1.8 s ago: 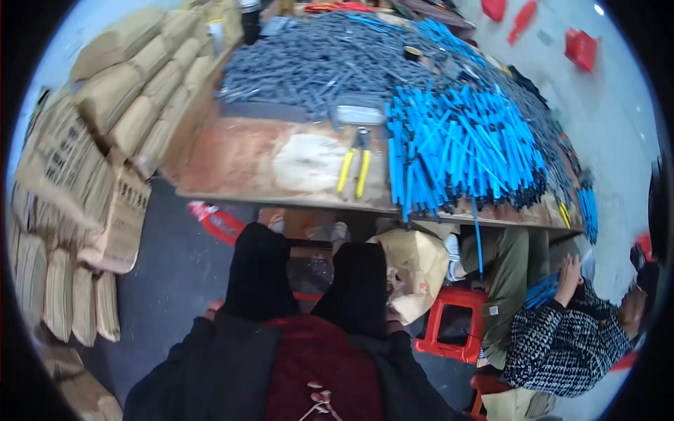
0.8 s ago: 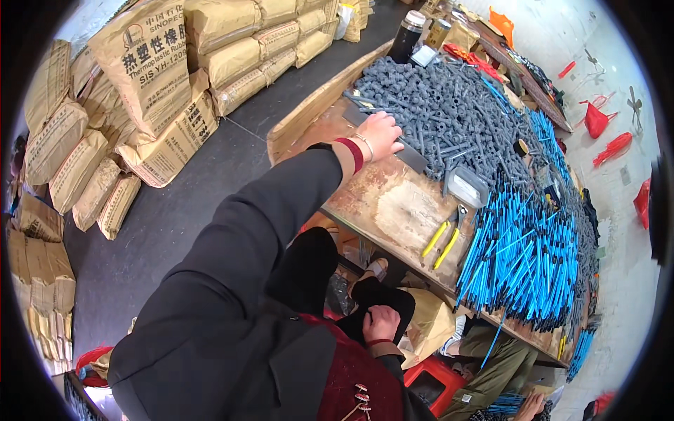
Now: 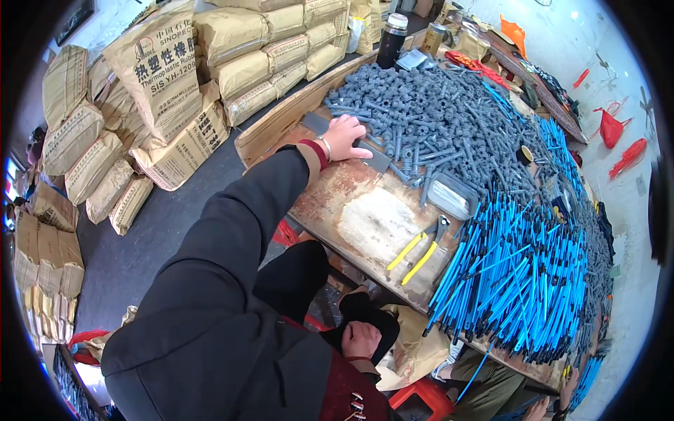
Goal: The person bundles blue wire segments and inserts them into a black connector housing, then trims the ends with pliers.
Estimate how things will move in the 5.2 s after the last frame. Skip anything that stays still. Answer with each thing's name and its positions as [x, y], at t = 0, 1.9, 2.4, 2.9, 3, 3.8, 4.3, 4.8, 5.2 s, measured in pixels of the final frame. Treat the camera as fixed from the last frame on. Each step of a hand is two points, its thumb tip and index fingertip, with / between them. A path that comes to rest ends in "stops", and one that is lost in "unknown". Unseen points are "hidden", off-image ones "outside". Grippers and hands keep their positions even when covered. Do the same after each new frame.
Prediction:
left hand: [366, 157]/[360, 138] [312, 190]/[311, 164] [326, 210]/[324, 186] [312, 195]/[316, 178] [310, 196]/[314, 179] [310, 198]/[316, 183] [323, 202]/[324, 186] [334, 180]/[333, 162] [380, 150]/[370, 139]
right hand: [348, 327]/[351, 323] [418, 235]/[430, 219] [404, 183]/[424, 174] [409, 158]/[420, 144] [404, 156]/[414, 140] [417, 143]/[425, 133] [443, 166]/[453, 159] [409, 178]/[426, 168] [415, 181]/[424, 177]

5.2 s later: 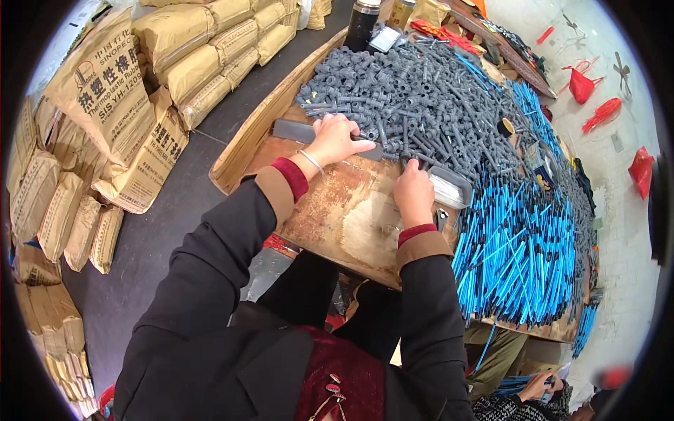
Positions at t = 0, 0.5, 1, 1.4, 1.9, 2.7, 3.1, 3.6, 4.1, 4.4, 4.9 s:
yellow-handled pliers: [439, 219] [439, 219] [439, 219] [439, 219] [439, 219] [439, 219] [439, 219] [439, 219] [430, 242] [438, 250] [438, 248]
left hand: [367, 147]/[354, 136] [366, 134]/[355, 125] [417, 139]/[418, 121] [429, 274]/[449, 252] [476, 270]/[462, 239] [485, 304]/[493, 293] outside [380, 359]/[400, 363] outside [424, 411]/[446, 412] [407, 270]/[423, 258]
right hand: [408, 175]/[415, 169] [431, 139]/[449, 120] [405, 221]/[424, 197] [421, 334]/[429, 330] [432, 337]/[439, 333] [430, 319]/[436, 313] [452, 188]/[457, 179] [418, 172]/[422, 170] [412, 245]/[429, 226] [435, 260]/[444, 242] [445, 316]/[454, 311]

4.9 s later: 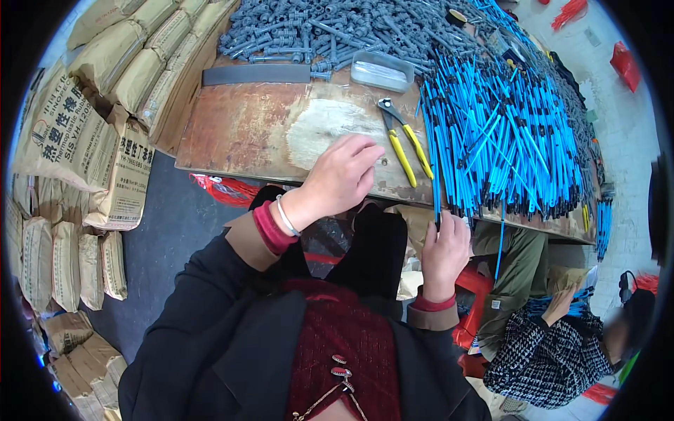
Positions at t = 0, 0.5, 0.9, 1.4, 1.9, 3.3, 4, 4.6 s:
bundle of black-tipped blue rods: [436, 184] [449, 172] [424, 167] [357, 158] [335, 138] [341, 159] [320, 155] [322, 156]
left hand: [367, 168]/[381, 149] [368, 158]/[373, 139] [343, 140]/[336, 121] [285, 132]/[274, 119] [272, 158]/[252, 141] [334, 139]/[341, 138] [311, 134]/[319, 133] [319, 130]/[328, 122]
right hand: [437, 218]/[446, 209] [452, 215]/[460, 206] [446, 231]/[453, 221] [401, 224]/[406, 210] [350, 144]/[353, 132] [355, 183]/[361, 177] [445, 130]/[452, 136] [422, 125]/[414, 122]

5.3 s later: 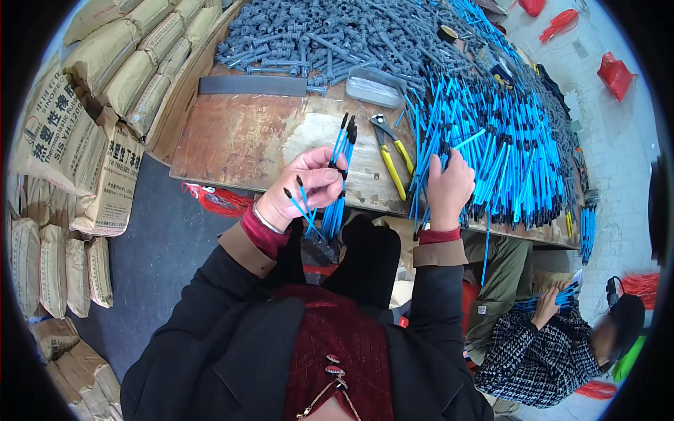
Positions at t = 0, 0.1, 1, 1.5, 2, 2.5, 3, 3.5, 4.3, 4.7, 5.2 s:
bundle of black-tipped blue rods: [336, 177] [333, 172] [330, 163] [317, 171] [300, 162] [309, 165] [307, 164] [318, 188] [328, 183] [320, 181] [320, 198]
left hand: [329, 172]/[340, 163] [327, 165]/[336, 156] [323, 149]/[335, 139] [310, 168]/[321, 161] [290, 140]/[303, 131] [316, 148]/[318, 128] [298, 155]/[313, 142] [316, 179]/[330, 174] [323, 176]/[335, 176] [316, 173]/[327, 169] [316, 198]/[329, 192]
right hand: [438, 157]/[454, 150] [439, 154]/[452, 150] [353, 194]/[363, 195] [432, 119]/[447, 121] [444, 119]/[439, 99] [354, 174]/[364, 177] [370, 172]/[376, 175] [425, 144]/[428, 146] [438, 136]/[448, 122] [442, 133]/[453, 123] [503, 226]/[525, 223]

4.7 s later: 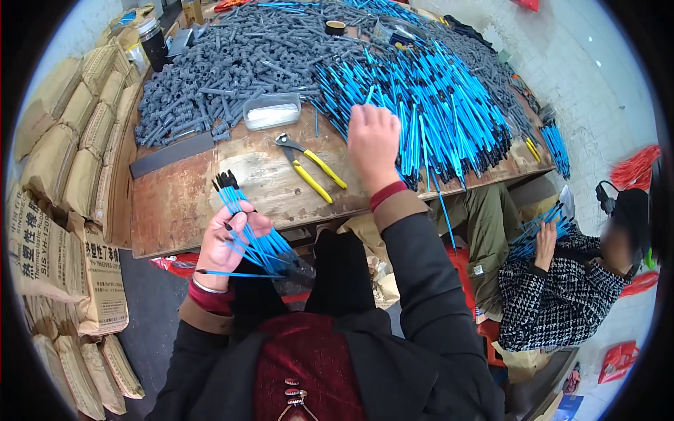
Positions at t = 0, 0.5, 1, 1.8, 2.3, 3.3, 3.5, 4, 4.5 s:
bundle of black-tipped blue rods: [245, 219] [249, 234] [248, 239] [249, 234] [238, 221] [233, 194] [237, 199] [252, 222] [253, 216]
left hand: [238, 213]/[249, 206] [244, 235]/[256, 225] [246, 241]/[258, 234] [255, 234]/[266, 231] [228, 219]/[239, 210] [216, 201]/[229, 176] [233, 205]/[244, 174] [264, 225]/[269, 199] [268, 214]/[265, 198]
right hand: [351, 125]/[357, 111] [442, 187]/[462, 173] [446, 159]/[452, 149] [363, 83]/[374, 86] [211, 76]/[200, 53] [265, 196]/[262, 182] [272, 199]/[264, 180] [286, 255]/[283, 206] [294, 274]/[272, 217]

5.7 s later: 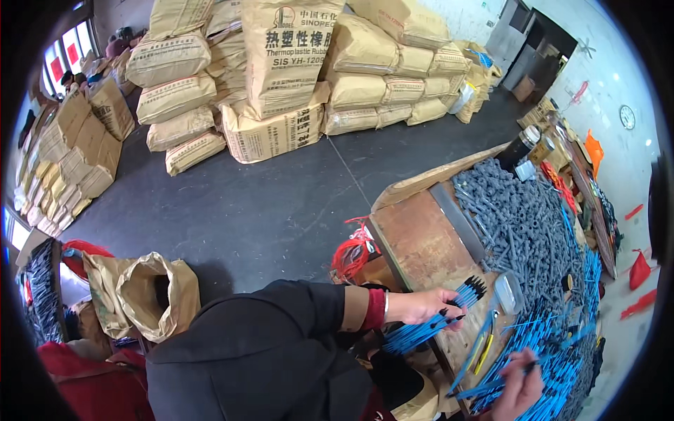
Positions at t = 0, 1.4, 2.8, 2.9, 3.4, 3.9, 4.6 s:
bundle of black-tipped blue rods: [437, 318] [454, 325] [447, 330] [451, 338] [438, 337] [430, 333] [434, 326]
left hand: [461, 315]/[466, 314] [456, 333]/[461, 332] [450, 342]/[463, 335] [453, 342]/[467, 335] [439, 342]/[452, 337] [427, 347]/[435, 345] [444, 329]/[447, 330]
right hand: [513, 365]/[515, 353] [538, 352]/[535, 353] [459, 366]/[469, 354] [468, 366]/[477, 350] [422, 371]/[437, 357] [443, 335]/[455, 317] [514, 302]/[516, 301]

